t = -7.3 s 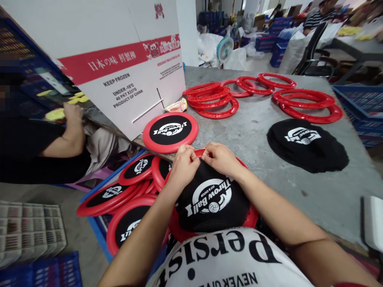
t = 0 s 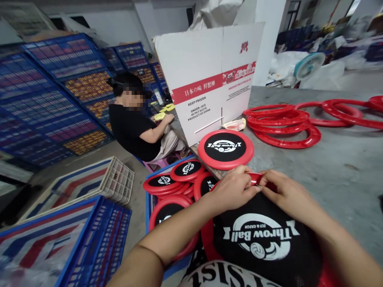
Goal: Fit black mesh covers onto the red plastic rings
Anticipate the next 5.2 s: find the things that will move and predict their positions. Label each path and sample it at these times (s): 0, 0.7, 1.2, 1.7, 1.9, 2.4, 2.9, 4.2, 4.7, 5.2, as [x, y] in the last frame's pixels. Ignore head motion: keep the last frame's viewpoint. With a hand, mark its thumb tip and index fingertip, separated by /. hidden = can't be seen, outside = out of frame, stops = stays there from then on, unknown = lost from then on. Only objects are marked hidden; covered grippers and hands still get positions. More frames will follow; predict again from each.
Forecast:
red plastic ring with black mesh cover: [261, 233] [266, 239] [266, 237] [271, 243] [271, 244] [273, 248] [278, 245] [277, 240] [278, 243] [279, 243]
left hand: [260, 191]/[248, 192] [256, 191]/[251, 191] [250, 187]/[245, 189] [252, 194]/[249, 196] [252, 196]/[250, 199] [256, 207]/[250, 203] [256, 192]/[255, 196] [257, 184]/[258, 189] stops
right hand: [262, 186]/[263, 189] [263, 189]/[259, 186] outside [264, 188]/[259, 188] [263, 194]/[259, 193] [265, 196]/[265, 197] [270, 194]/[268, 193] [269, 188]/[269, 191] [272, 189]/[270, 192] [272, 191]/[270, 193]

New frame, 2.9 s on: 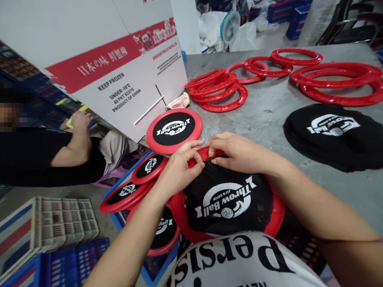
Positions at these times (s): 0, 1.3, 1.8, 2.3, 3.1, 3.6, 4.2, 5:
red plastic ring with black mesh cover: [226, 199] [228, 193] [229, 194] [230, 195] [232, 195] [238, 198] [232, 195] [235, 196]
left hand: [202, 163]/[202, 168] [205, 155]/[205, 159] [206, 156]/[205, 160] [206, 157]/[204, 161] [203, 165]/[203, 160] [209, 163]/[211, 162] [207, 163]/[209, 162] [210, 164]/[210, 166]
right hand: [214, 160]/[212, 159] [215, 153]/[216, 156] [217, 153]/[217, 156] [217, 155]/[217, 157] [222, 154]/[222, 154] [213, 157]/[211, 157] [209, 146]/[206, 147] [219, 159]/[220, 160]

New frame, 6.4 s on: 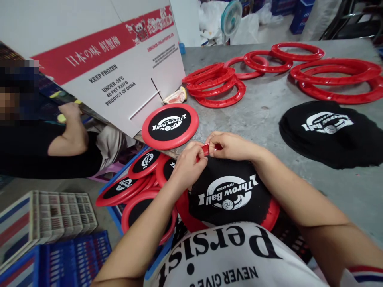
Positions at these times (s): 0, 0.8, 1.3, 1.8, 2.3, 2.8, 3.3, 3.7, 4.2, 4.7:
red plastic ring with black mesh cover: [227, 192] [227, 193] [225, 193] [226, 196] [226, 195] [227, 194] [227, 196] [227, 195] [229, 189] [228, 183]
left hand: [204, 158]/[202, 162] [201, 158]/[200, 161] [204, 160]/[202, 162] [209, 162]/[205, 163] [204, 161]/[204, 162] [203, 158]/[204, 160] [201, 157]/[202, 159] [201, 156]/[202, 158] [198, 168]/[203, 162] [202, 175]/[205, 171]

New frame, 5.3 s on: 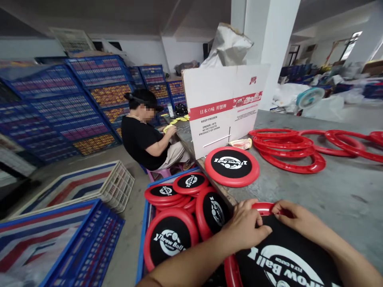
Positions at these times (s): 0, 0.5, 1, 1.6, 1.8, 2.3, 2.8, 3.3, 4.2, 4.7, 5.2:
red plastic ring with black mesh cover: [284, 263] [288, 263] [299, 272] [256, 260] [263, 262] [276, 269] [281, 269] [278, 268] [277, 260] [273, 257] [271, 256]
left hand: [271, 232]/[261, 228] [268, 222]/[264, 221] [266, 215]/[265, 217] [250, 206]/[247, 208] [257, 210]/[255, 212] [265, 208]/[263, 212] [267, 205]/[266, 211] [264, 204]/[262, 209] [265, 201]/[264, 207] [264, 200]/[263, 203] [261, 198]/[260, 201]

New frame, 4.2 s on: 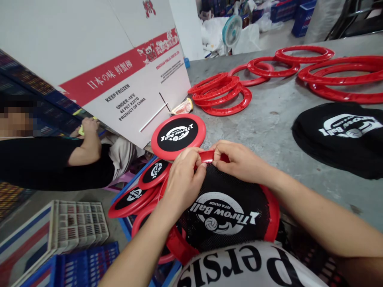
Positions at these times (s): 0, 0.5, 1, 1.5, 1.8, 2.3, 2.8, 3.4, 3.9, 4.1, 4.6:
red plastic ring with black mesh cover: [220, 210] [219, 207] [218, 206] [224, 210] [230, 215] [231, 210] stops
left hand: [202, 162]/[200, 170] [203, 160]/[200, 166] [200, 160]/[199, 164] [212, 160]/[210, 167] [219, 166]/[213, 170] [222, 176]/[213, 174] [217, 173]/[209, 173] [216, 176]/[211, 175] [215, 167]/[211, 172] [213, 165]/[211, 170] [211, 161]/[211, 166]
right hand: [216, 161]/[218, 164] [217, 160]/[218, 163] [214, 156]/[215, 160] [215, 158]/[215, 160] [215, 167]/[216, 166] [220, 162]/[222, 162] [221, 164]/[222, 163] [220, 169]/[222, 169] [222, 163]/[221, 165] [221, 162]/[221, 164] [224, 160]/[224, 163]

